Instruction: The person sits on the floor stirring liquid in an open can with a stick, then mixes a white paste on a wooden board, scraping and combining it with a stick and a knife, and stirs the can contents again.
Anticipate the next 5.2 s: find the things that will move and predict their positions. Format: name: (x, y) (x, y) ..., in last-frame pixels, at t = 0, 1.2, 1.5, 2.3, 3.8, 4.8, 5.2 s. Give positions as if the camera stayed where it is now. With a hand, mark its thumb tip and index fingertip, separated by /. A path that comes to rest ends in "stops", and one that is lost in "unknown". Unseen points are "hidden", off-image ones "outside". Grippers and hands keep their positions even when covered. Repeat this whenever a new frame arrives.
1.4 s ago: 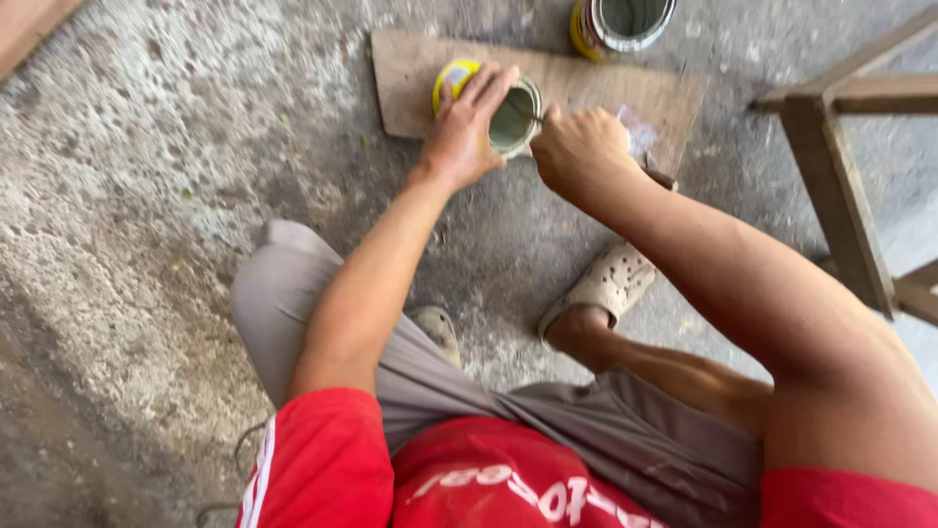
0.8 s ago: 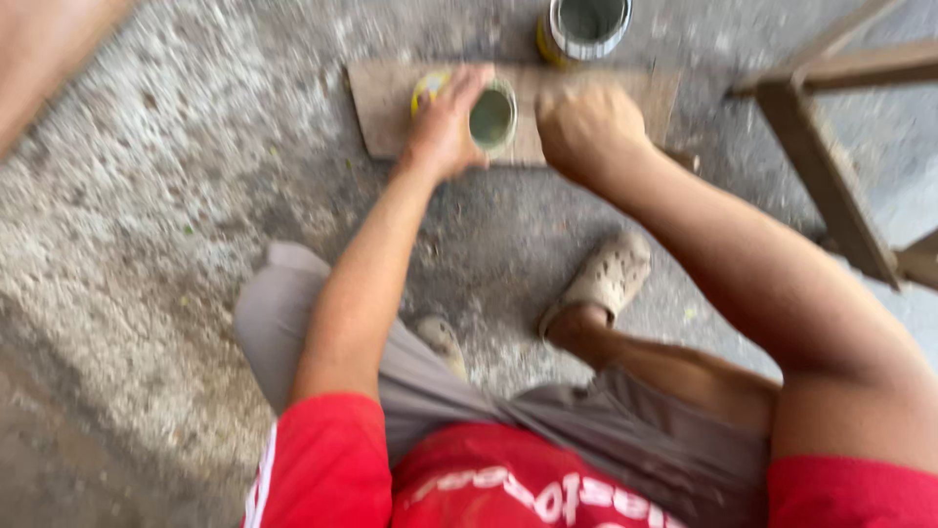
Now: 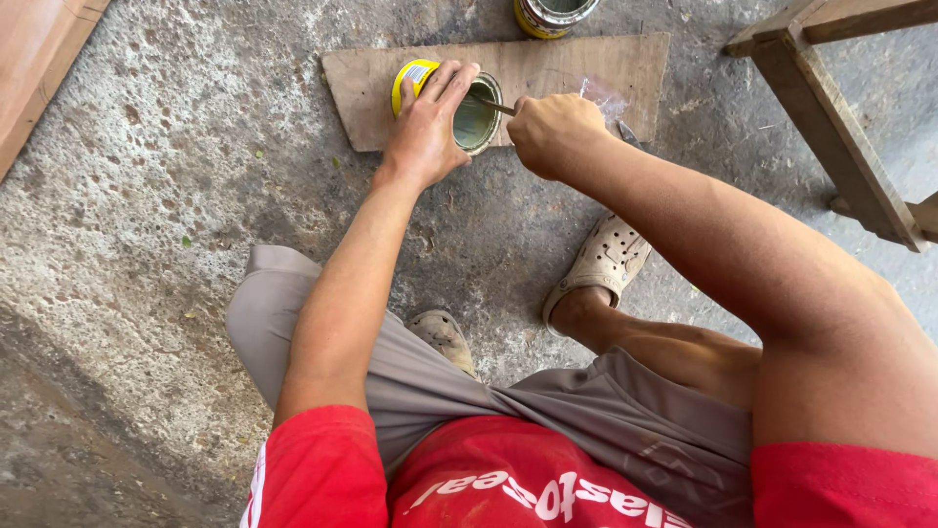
small yellow epoxy can: (457, 104) (500, 161) (486, 165) (476, 180) (513, 190) (517, 168) (525, 166)
wooden stirring stick: (535, 117) (641, 203) (601, 213) (624, 242) (669, 255) (592, 210) (633, 209)
left hand: (470, 160)/(476, 57) (498, 225)/(503, 146) (485, 233)/(480, 147) (479, 248)/(442, 150) (528, 256)/(481, 155) (530, 234)/(485, 130) (536, 225)/(493, 125)
right hand: (526, 132)/(536, 128) (612, 212)/(637, 234) (575, 228)/(587, 235) (597, 268)/(601, 271) (638, 270)/(633, 270) (590, 232)/(598, 241) (591, 224)/(593, 231)

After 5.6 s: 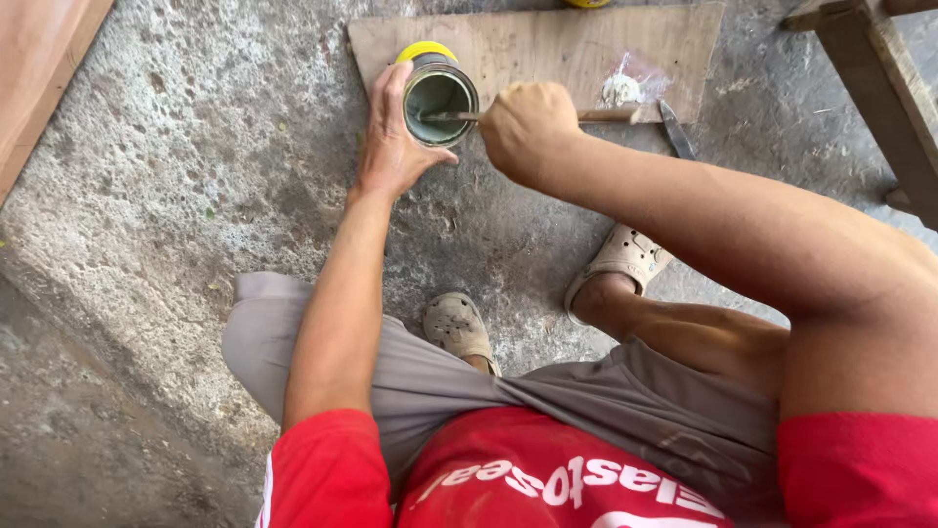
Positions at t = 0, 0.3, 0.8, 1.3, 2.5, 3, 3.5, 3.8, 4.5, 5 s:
small yellow epoxy can: (437, 94) (451, 118) (454, 93) (432, 101) (412, 113) (412, 114) (425, 115) (425, 119) (406, 117) (420, 123)
wooden stirring stick: (528, 116) (559, 108) (575, 116) (548, 128) (510, 127) (511, 133) (479, 148) (480, 159) (469, 155) (474, 208)
left hand: (459, 157)/(408, 55) (465, 169)/(440, 72) (471, 157)/(460, 67) (453, 167)/(424, 87) (445, 172)/(396, 102) (445, 175)/(393, 105) (448, 184)/(412, 111) (448, 187)/(415, 112) (415, 190)/(394, 83) (425, 195)/(414, 93)
right hand: (500, 132)/(515, 138) (523, 116)/(542, 135) (528, 111)/(547, 102) (498, 137)/(512, 141) (479, 137)/(481, 142) (492, 139)/(490, 148) (511, 160)/(515, 168) (505, 173)/(519, 181) (497, 191)/(503, 194) (471, 211)/(475, 205)

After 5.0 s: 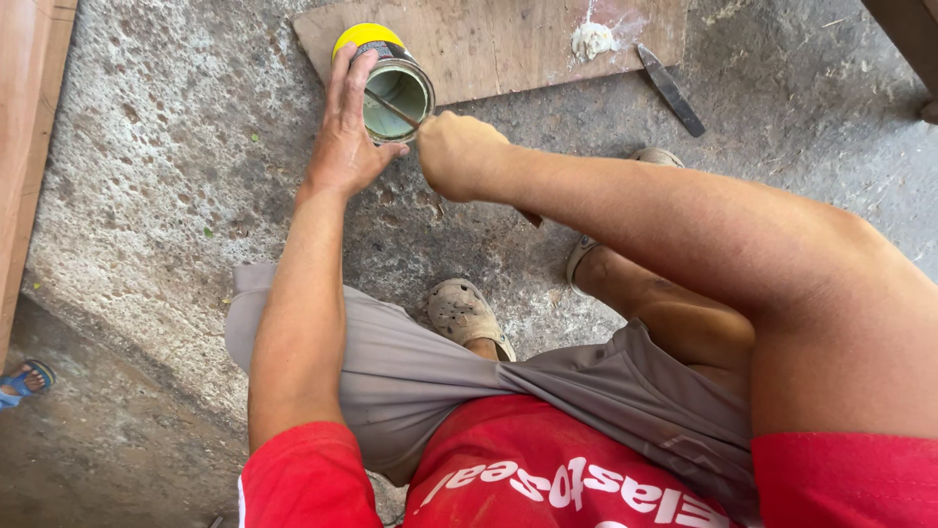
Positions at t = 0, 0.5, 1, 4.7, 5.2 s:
wooden stirring stick: (447, 154) (417, 133) (438, 123) hidden hidden
left hand: (406, 152)/(374, 53) (401, 160)/(385, 69) (403, 158)/(395, 77) unknown
right hand: (444, 157)/(449, 152) (444, 171)/(453, 158) (474, 153)/(489, 159) unknown

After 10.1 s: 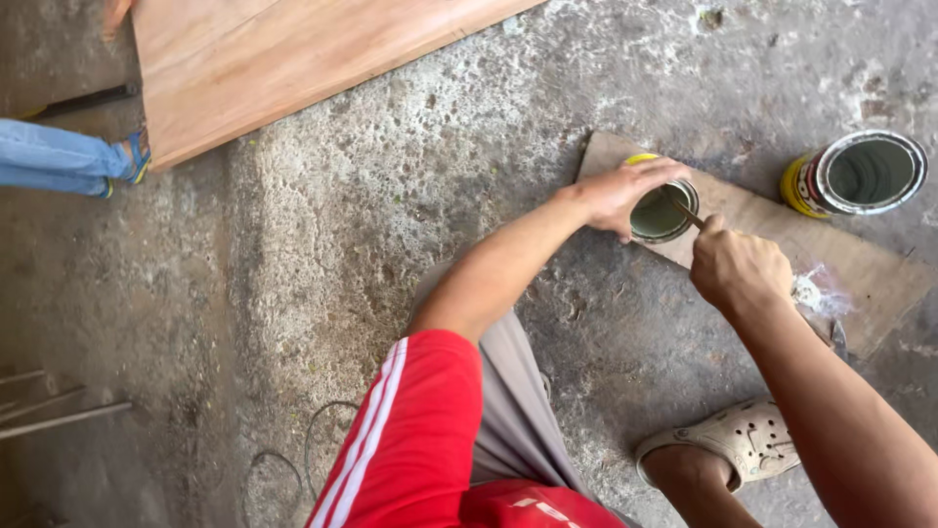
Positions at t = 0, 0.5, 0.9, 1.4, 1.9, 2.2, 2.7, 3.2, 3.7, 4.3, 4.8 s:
small yellow epoxy can: (660, 202) (661, 196) (652, 200) (641, 204) (633, 211) (630, 210) (633, 215) (636, 219) (621, 151) (522, 139) (518, 157)
wooden stirring stick: (747, 267) (776, 250) (746, 259) (715, 259) (725, 268) (720, 262) (740, 272) (738, 269) (837, 271) (847, 317) (753, 320)
left hand: (649, 269)/(724, 155) (635, 251)/(717, 156) (632, 244)/(702, 159) (627, 242)/(695, 171) (614, 243)/(670, 181) (611, 243)/(672, 181) unknown
right hand: (713, 241)/(723, 239) (731, 219)/(732, 231) (720, 231)/(726, 233) (694, 240)/(704, 213) (686, 242)/(705, 205) (679, 240)/(699, 218) (693, 235)/(704, 247) (703, 246)/(711, 261) (857, 346)/(857, 335) (840, 355)/(823, 340) (737, 338)/(729, 331)

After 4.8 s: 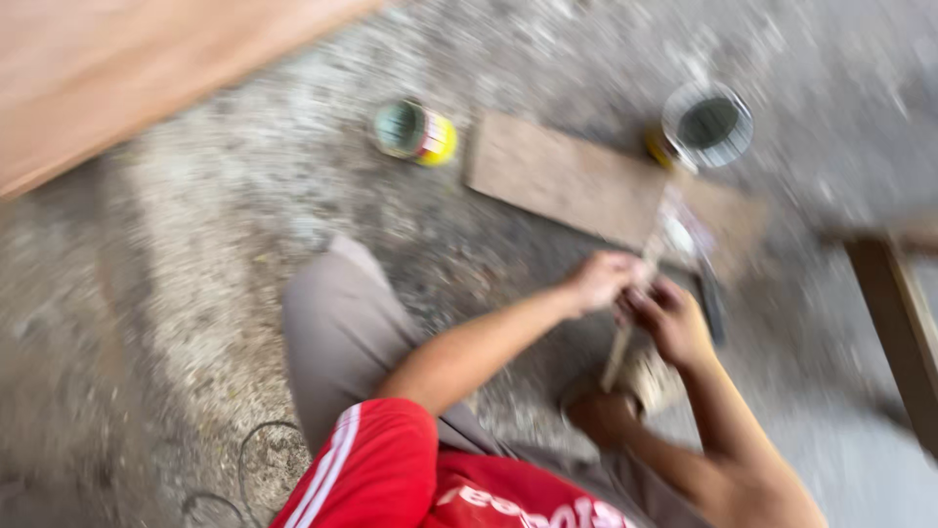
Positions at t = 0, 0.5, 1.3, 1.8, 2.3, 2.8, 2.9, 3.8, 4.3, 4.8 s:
wooden stirring stick: (645, 276) (618, 277) (634, 297) (634, 294) (633, 295) (631, 291) (631, 289) (633, 291) (611, 286) (607, 274)
left hand: (653, 263)/(659, 262) (601, 286)/(596, 293) (622, 309)/(617, 304) (619, 304)/(616, 297) (608, 306)/(616, 288) (611, 300)/(616, 284) (608, 299)/(616, 282) (606, 308)/(615, 289) (578, 304)/(585, 287) (579, 291)/(582, 287)
right hand: (635, 295)/(629, 289) (704, 313)/(725, 302) (703, 323)/(703, 299) (706, 321)/(704, 294) (710, 325)/(710, 305) (697, 333)/(696, 307) (698, 328)/(697, 302) (708, 320)/(706, 297) (707, 321)/(713, 289) (703, 311)/(712, 288)

